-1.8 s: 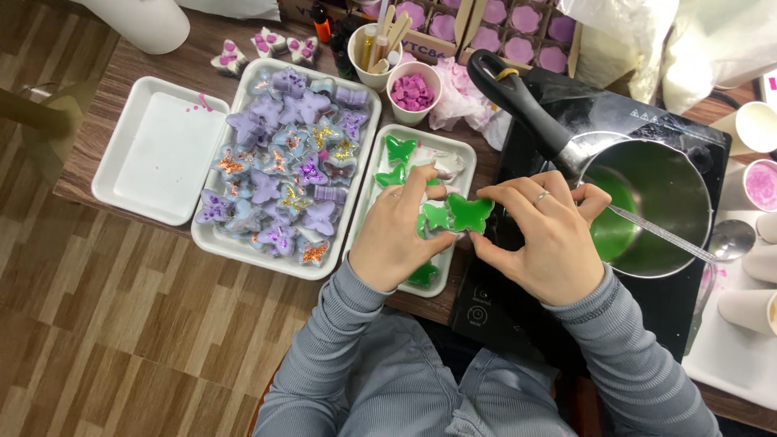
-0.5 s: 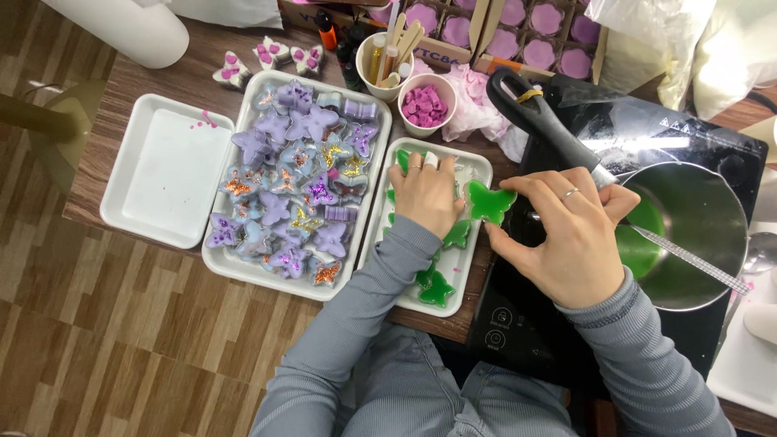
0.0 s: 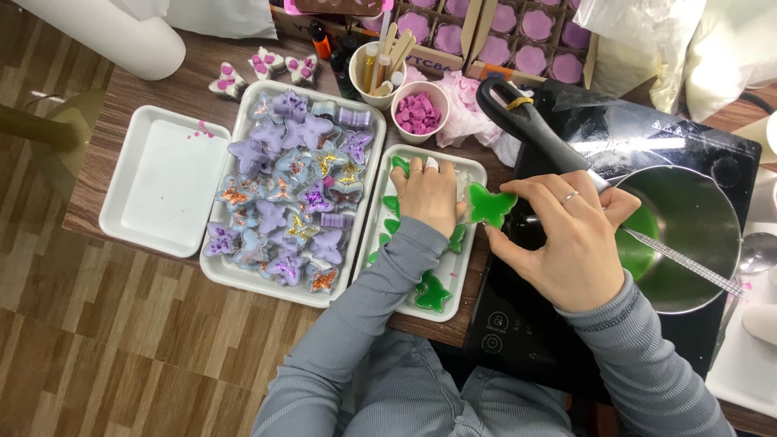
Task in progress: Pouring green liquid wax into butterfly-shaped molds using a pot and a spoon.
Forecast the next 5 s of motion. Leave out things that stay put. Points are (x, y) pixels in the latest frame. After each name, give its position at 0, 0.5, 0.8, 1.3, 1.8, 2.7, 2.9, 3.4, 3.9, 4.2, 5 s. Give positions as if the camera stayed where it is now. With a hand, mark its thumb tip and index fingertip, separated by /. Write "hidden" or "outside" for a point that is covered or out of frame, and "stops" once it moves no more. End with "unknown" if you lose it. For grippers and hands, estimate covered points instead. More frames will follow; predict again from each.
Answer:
green wax butterfly mold: (489, 206) (485, 204) (474, 200) (451, 186) (446, 176) (452, 179) (451, 178) (447, 180) (444, 180) (442, 179) (444, 185)
metal butterfly mold with white base: hidden hidden hidden (384, 189) (377, 187) (372, 186) (372, 187) (373, 189) (374, 189) (382, 193) (469, 262)
left hand: (460, 207)/(443, 178) (456, 211)/(428, 175) (433, 216)/(402, 173) (403, 211)/(365, 176) (394, 211)/(360, 176) (388, 210)/(356, 177) (389, 211)/(355, 178) (388, 213)/(354, 179) (388, 213)/(355, 179) (397, 217)/(364, 179) (468, 290)/(448, 230)
right hand: (488, 231)/(506, 193) (482, 230)/(500, 194) (474, 225)/(490, 186) (451, 209)/(464, 172) (446, 197)/(457, 164) (452, 194)/(462, 165) (451, 195)/(461, 167) (447, 198)/(456, 170) (444, 199)/(455, 170) (449, 202)/(459, 173) (542, 259)/(518, 261)

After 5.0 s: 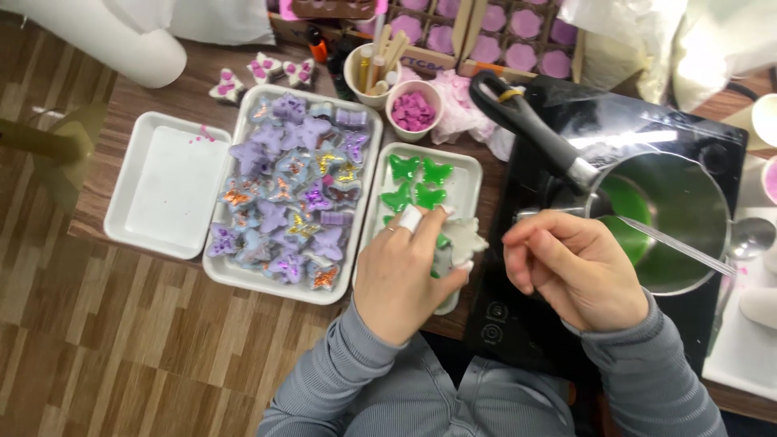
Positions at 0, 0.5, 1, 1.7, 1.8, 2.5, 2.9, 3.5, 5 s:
metal butterfly mold with white base: (463, 239) (567, 292) (601, 325) (562, 302) (560, 300) hidden hidden hidden hidden
crumpled pink-stained tissue: (459, 115) (459, 115) (459, 115) (459, 115) (459, 115) (459, 115) (459, 115) (469, 109) (517, 283)
left hand: (464, 269)/(442, 211) (560, 323)/(551, 251) (594, 352)/(593, 289) (545, 321)/(542, 272) (547, 320)/(541, 270) (501, 246)/(491, 222) (450, 179)/(451, 163) (445, 168)/(445, 141) (505, 293)/(504, 268)
right hand: (533, 234)/(510, 239) (613, 293)/(588, 287) (651, 341)/(656, 312) (585, 324)/(599, 308) (582, 323)/(595, 307) (544, 271)/(554, 248) (484, 190)/(485, 159) (478, 163)/(478, 127) (540, 283)/(541, 273)

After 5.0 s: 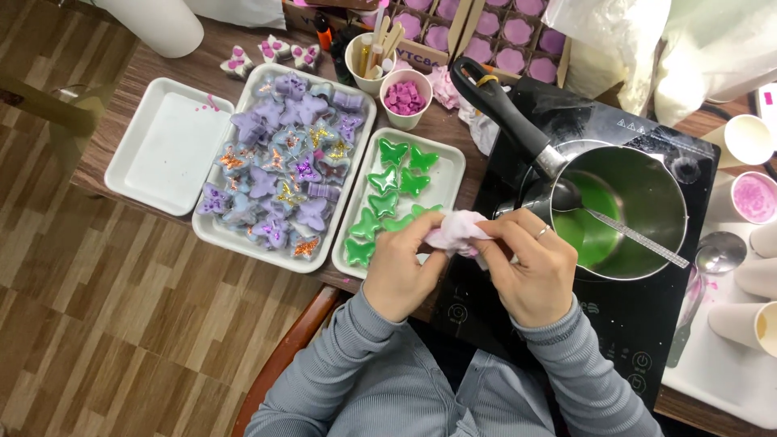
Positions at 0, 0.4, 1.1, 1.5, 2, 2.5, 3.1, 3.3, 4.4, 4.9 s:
crumpled pink-stained tissue: (459, 232) (451, 228) (437, 229) (432, 233) (446, 237) (443, 222) (456, 236) (459, 229) (448, 125) (468, 93)
left hand: (449, 245)/(451, 221) (444, 237)/(447, 205) (441, 226)/(443, 206) (427, 232)/(421, 208) (432, 242)/(443, 215) (432, 233)/(441, 205) (435, 242)/(437, 230) (452, 261)/(456, 212) (443, 127)/(440, 117) (458, 129)/(454, 98)
right hand: (480, 234)/(480, 223) (473, 231)/(470, 222) (468, 236)/(456, 219) (450, 243)/(445, 203) (467, 234)/(469, 228) (465, 227)/(457, 212) (474, 232)/(472, 225) (482, 234)/(485, 227) (470, 207)/(476, 172) (476, 190)/(483, 157)

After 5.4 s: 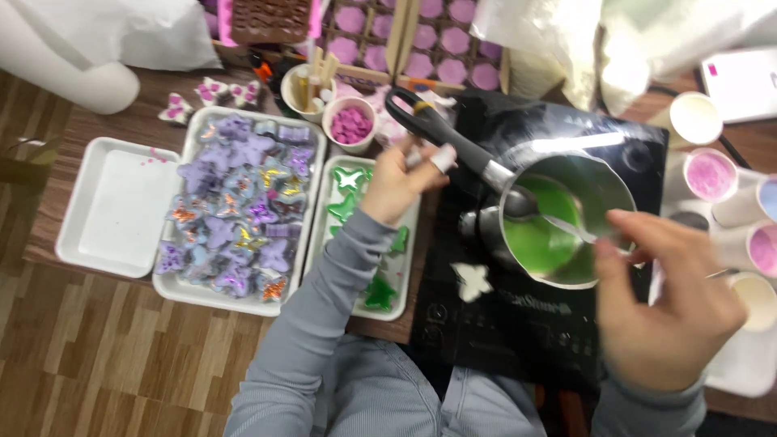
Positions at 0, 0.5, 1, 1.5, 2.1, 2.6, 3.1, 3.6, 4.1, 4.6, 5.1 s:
metal butterfly mold with white base: (471, 280) (471, 280) (471, 280) (471, 280) (471, 280) (471, 280) (471, 280) (471, 280) (475, 288) (521, 271) (554, 238)
steel pot with black handle: (567, 218) (569, 225) (584, 232) (592, 248) (599, 247) (605, 232) (577, 216) (584, 225) stops
metal spoon with patterned handle: (571, 229) (582, 240) (582, 250) (589, 259) (608, 263) (577, 266) (593, 252) (601, 250) (607, 251) (644, 249) (661, 247)
left hand: (446, 155)/(444, 139) (453, 147)/(453, 129) (464, 150)/(460, 126) (475, 166)/(471, 141) (495, 172)/(484, 138) (483, 160)/(469, 128) (447, 152)/(445, 144) (493, 278)/(463, 216) (485, 311)/(482, 267) (542, 309)/(528, 223) (565, 269)/(571, 169)
right hand: (600, 245)/(617, 224) (640, 273)/(656, 268) (635, 278)/(651, 275) (632, 265)/(628, 256) (670, 263)/(661, 268) (644, 278)/(632, 276) (668, 271)/(655, 268) (680, 270)/(666, 271) (688, 273)/(674, 274) (735, 281)/(721, 286) (770, 280)/(748, 290)

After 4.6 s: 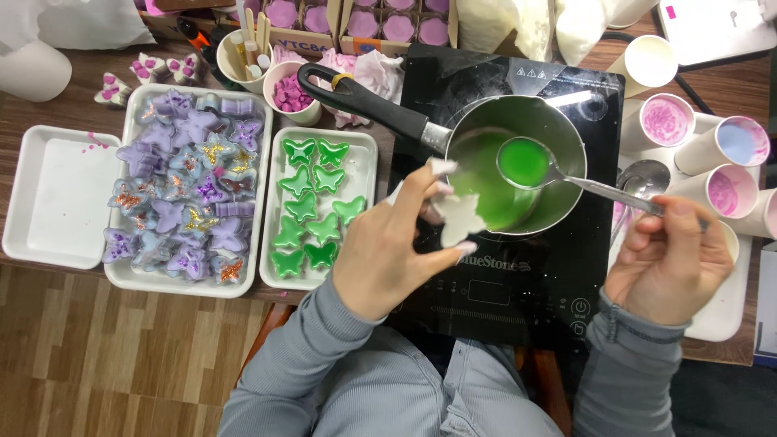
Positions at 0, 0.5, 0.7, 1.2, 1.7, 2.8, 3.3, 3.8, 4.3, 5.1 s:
metal butterfly mold with white base: (458, 217) (491, 179) (494, 179) (501, 175) (498, 186) (440, 253) (443, 247) stops
metal spoon with patterned handle: (595, 187) (609, 182) (603, 184) (603, 199) (606, 211) (590, 184) (597, 181) (594, 179) (581, 192) (542, 212)
left hand: (470, 251)/(442, 160) (499, 210)/(484, 97) (507, 205)/(492, 89) (505, 201)/(494, 87) (508, 220)/(483, 95) (445, 283)/(434, 211) (413, 182)/(394, 142) (394, 88)/(402, 76) (407, 61)/(412, 42) (439, 78)/(434, 43)
right hand: (678, 208)/(665, 215) (711, 202)/(689, 216) (699, 201)/(677, 213) (701, 231)/(682, 236) (711, 252)/(686, 259) (674, 207)/(657, 216) (679, 206)/(659, 213) (676, 187)/(647, 190) (647, 181)/(628, 193) (596, 204)/(584, 209)

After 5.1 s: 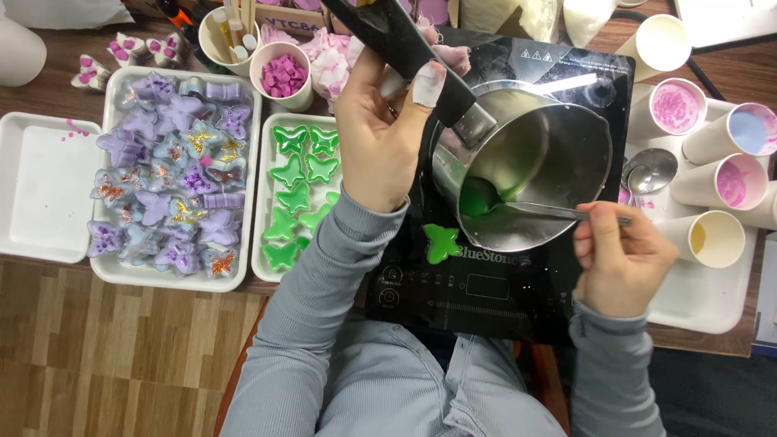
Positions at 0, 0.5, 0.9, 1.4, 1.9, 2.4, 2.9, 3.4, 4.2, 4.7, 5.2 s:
metal butterfly mold with white base: (442, 243) (442, 243) (442, 243) (442, 243) (442, 243) (443, 260) (455, 249) (489, 203) (492, 188) stops
steel pot with black handle: (529, 174) (525, 166) (514, 161) (514, 162) (517, 174) stops
metal spoon with patterned handle: (544, 210) (537, 199) (551, 188) (561, 188) (564, 194) (566, 198) (590, 193) (613, 189) (607, 200) (608, 220) (587, 245)
left hand: (434, 73)/(429, 35) (402, 66)/(398, 42) (387, 66)/(392, 52) (391, 93)/(396, 89) (440, 292)/(433, 221) (440, 290)/(435, 242) (449, 280)/(441, 223) (481, 239)/(475, 157) (490, 217)/(475, 128) (489, 219)/(476, 130) (484, 222)/(467, 131)
right hand: (600, 203)/(587, 207) (604, 209)/(589, 208) (631, 201)/(614, 202) (644, 201)/(623, 208) (645, 207)/(626, 214) (648, 211)/(630, 212) (681, 207)/(658, 214) (725, 204)/(702, 208) (708, 220)/(677, 225) (712, 250)/(679, 255) (676, 303)/(668, 290)

